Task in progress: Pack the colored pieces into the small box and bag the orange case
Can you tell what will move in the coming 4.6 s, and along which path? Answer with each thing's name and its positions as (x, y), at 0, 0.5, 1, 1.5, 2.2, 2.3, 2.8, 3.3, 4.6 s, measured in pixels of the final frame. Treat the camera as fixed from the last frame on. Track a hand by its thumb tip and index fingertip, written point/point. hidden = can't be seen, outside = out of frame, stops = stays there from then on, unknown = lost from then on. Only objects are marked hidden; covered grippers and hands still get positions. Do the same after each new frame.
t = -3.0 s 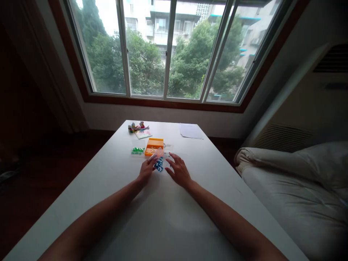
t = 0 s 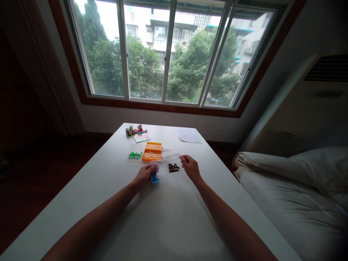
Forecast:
small clear box with blue pieces: (155, 176) (156, 177) (157, 178) (156, 176) (154, 173) (154, 173) (152, 170) (161, 168) (161, 168)
clear plastic box for dark red pieces: (173, 164) (169, 167) (162, 172) (176, 162) (181, 161) (182, 161) (186, 160) stops
empty clear plastic tray: (167, 152) (167, 152) (167, 152) (167, 152) (167, 152) (167, 152) (166, 156) (152, 160) (150, 160)
dark red pieces: (174, 167) (170, 170) (162, 178) (159, 177) (155, 175) (156, 175) (151, 168) (155, 170) (155, 170)
left hand: (157, 166)/(157, 166) (157, 165)/(158, 166) (157, 167)/(159, 166) (154, 165)/(156, 165) (149, 166)/(150, 167) (148, 166)/(149, 167) (146, 163)/(146, 166) (146, 163)/(147, 166) (139, 157)/(141, 156)
right hand: (183, 156)/(181, 159) (175, 161)/(172, 160) (167, 173)/(163, 169) (187, 159)/(184, 157) (178, 159)/(177, 160) (172, 159)/(172, 159) (171, 155)/(171, 156) (162, 157)/(160, 157) (164, 159)/(164, 158)

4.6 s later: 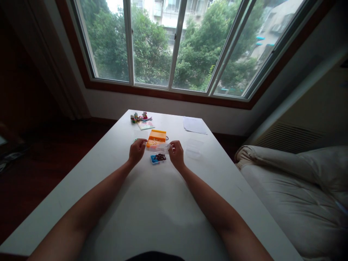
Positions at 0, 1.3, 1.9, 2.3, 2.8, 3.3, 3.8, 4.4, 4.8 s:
small clear box with blue pieces: (158, 158) (158, 158) (158, 158) (158, 158) (158, 158) (158, 158) (158, 158) (167, 156) (167, 156)
clear plastic box for green pieces: (140, 142) (140, 142) (140, 142) (140, 142) (141, 142) (139, 142) (163, 144) (177, 145) (171, 148)
empty clear plastic tray: (156, 146) (151, 148) (154, 155) (153, 155) (150, 156) (150, 156) hidden hidden hidden
dark red pieces: (161, 157) (161, 157) (161, 157) (161, 157) (161, 157) (161, 157) (161, 157) (170, 154) (170, 155)
green pieces: (140, 142) (140, 142) (140, 142) (140, 142) (142, 142) (140, 141) (163, 146) (178, 148) (172, 150)
left hand: (145, 143)/(147, 142) (144, 145)/(144, 143) (152, 151)/(155, 147) (154, 153)/(157, 152) (141, 145)/(143, 141) (138, 144)/(138, 144) (160, 151)/(160, 151) (161, 160)/(162, 149) (162, 161)/(163, 149)
right hand: (170, 146)/(170, 146) (190, 146)/(193, 139) (180, 151)/(183, 144) (181, 149)/(183, 143) (182, 148)/(182, 143) (180, 148)/(179, 144) (174, 147)/(174, 141) (186, 140)/(183, 142) (177, 144)/(174, 144)

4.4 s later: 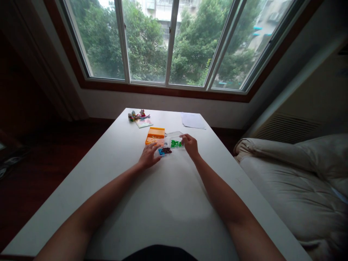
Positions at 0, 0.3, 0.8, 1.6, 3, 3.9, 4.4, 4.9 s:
small clear box with blue pieces: (164, 152) (165, 152) (165, 153) (164, 153) (167, 153) (163, 152) (162, 155) (157, 158)
clear plastic box for green pieces: (175, 141) (169, 144) (163, 147) (161, 147) (186, 141) (178, 143) (178, 149) (188, 143)
dark red pieces: (167, 150) (167, 151) hidden hidden (172, 153) (168, 152) (167, 156) (162, 160)
green pieces: (176, 144) (170, 146) (164, 150) (163, 151) (166, 153) (161, 152) (160, 155) (155, 157)
left hand: (160, 156)/(161, 146) (161, 157)/(161, 146) (161, 156)/(160, 146) (162, 157)/(161, 147) (164, 159)/(165, 147) (159, 157)/(158, 150) (155, 153)/(154, 149) (147, 147)/(149, 143)
right hand: (184, 136)/(180, 138) (175, 140)/(172, 140) (167, 147)/(166, 143) (167, 146)/(165, 142) (195, 138)/(191, 139) (188, 141)/(186, 138) (186, 140)/(183, 140) (176, 146)/(175, 145)

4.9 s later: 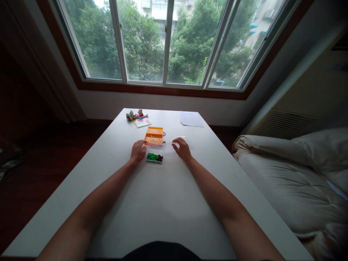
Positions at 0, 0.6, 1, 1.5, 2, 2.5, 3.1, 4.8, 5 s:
small clear box with blue pieces: (154, 157) (154, 158) (154, 158) (154, 158) (154, 158) (154, 158) (154, 158) (154, 158) (162, 155)
orange hinged case: (154, 136) (152, 137) (148, 138) (148, 139) (148, 139) (147, 136) (155, 125) (181, 132) (178, 130)
dark red pieces: (160, 158) (159, 161) (159, 161) (159, 161) (159, 161) (159, 161) (159, 161) (159, 161) (165, 153)
green pieces: (152, 156) (152, 157) (152, 157) (152, 157) (152, 157) (152, 157) (152, 157) (152, 157) (160, 156)
left hand: (144, 147)/(147, 142) (145, 146)/(147, 144) (147, 146)/(145, 147) (146, 147)/(144, 149) (143, 149)/(143, 148) (142, 144)/(143, 146) (147, 136)/(149, 136) (153, 148)/(155, 142) (154, 148)/(155, 148)
right hand: (173, 144)/(172, 143) (167, 150)/(164, 144) (167, 151)/(164, 147) (172, 149)/(171, 147) (176, 145)/(174, 144) (175, 143)/(173, 143) (177, 136)/(174, 136) (190, 128)/(189, 132) (187, 129)/(187, 134)

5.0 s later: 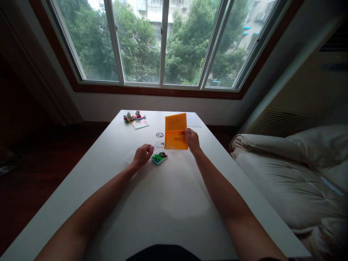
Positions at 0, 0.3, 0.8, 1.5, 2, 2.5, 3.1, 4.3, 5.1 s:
small clear box with blue pieces: (159, 157) (159, 157) (159, 155) (162, 155) (156, 154) (153, 155) (150, 156) (154, 155) (147, 156)
orange hinged case: (176, 131) (167, 135) (160, 141) (156, 143) (163, 137) (152, 146) (170, 136) (173, 136) (145, 138)
green pieces: (158, 157) (158, 156) (159, 155) (162, 155) (156, 156) (153, 156) (149, 157) hidden hidden
right hand: (185, 129)/(184, 135) (177, 133)/(176, 138) (169, 140)/(166, 139) (166, 143)/(164, 142) (174, 138)/(171, 136) (167, 147)/(164, 144) (182, 136)/(179, 137) (185, 136)/(184, 137) (155, 135)/(154, 134)

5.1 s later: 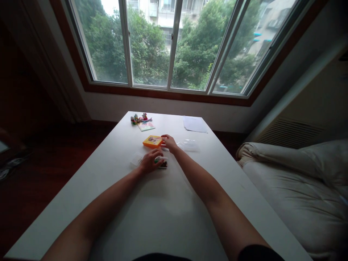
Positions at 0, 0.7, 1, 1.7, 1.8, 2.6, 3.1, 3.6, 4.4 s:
left hand: (163, 160)/(164, 157) (160, 154)/(160, 150) (159, 152)/(159, 151) (157, 150)/(157, 149) (157, 149)/(157, 148) (153, 149)/(157, 151) (161, 159)/(166, 156) (161, 160)/(167, 159) (149, 146)/(150, 141)
right hand: (162, 139)/(162, 138) (168, 152)/(167, 152) (171, 152)/(171, 152) (170, 153)/(170, 154) (169, 153)/(169, 154) (168, 155)/(166, 156) (184, 147)/(182, 146) (183, 150)/(180, 147) (175, 153)/(177, 146)

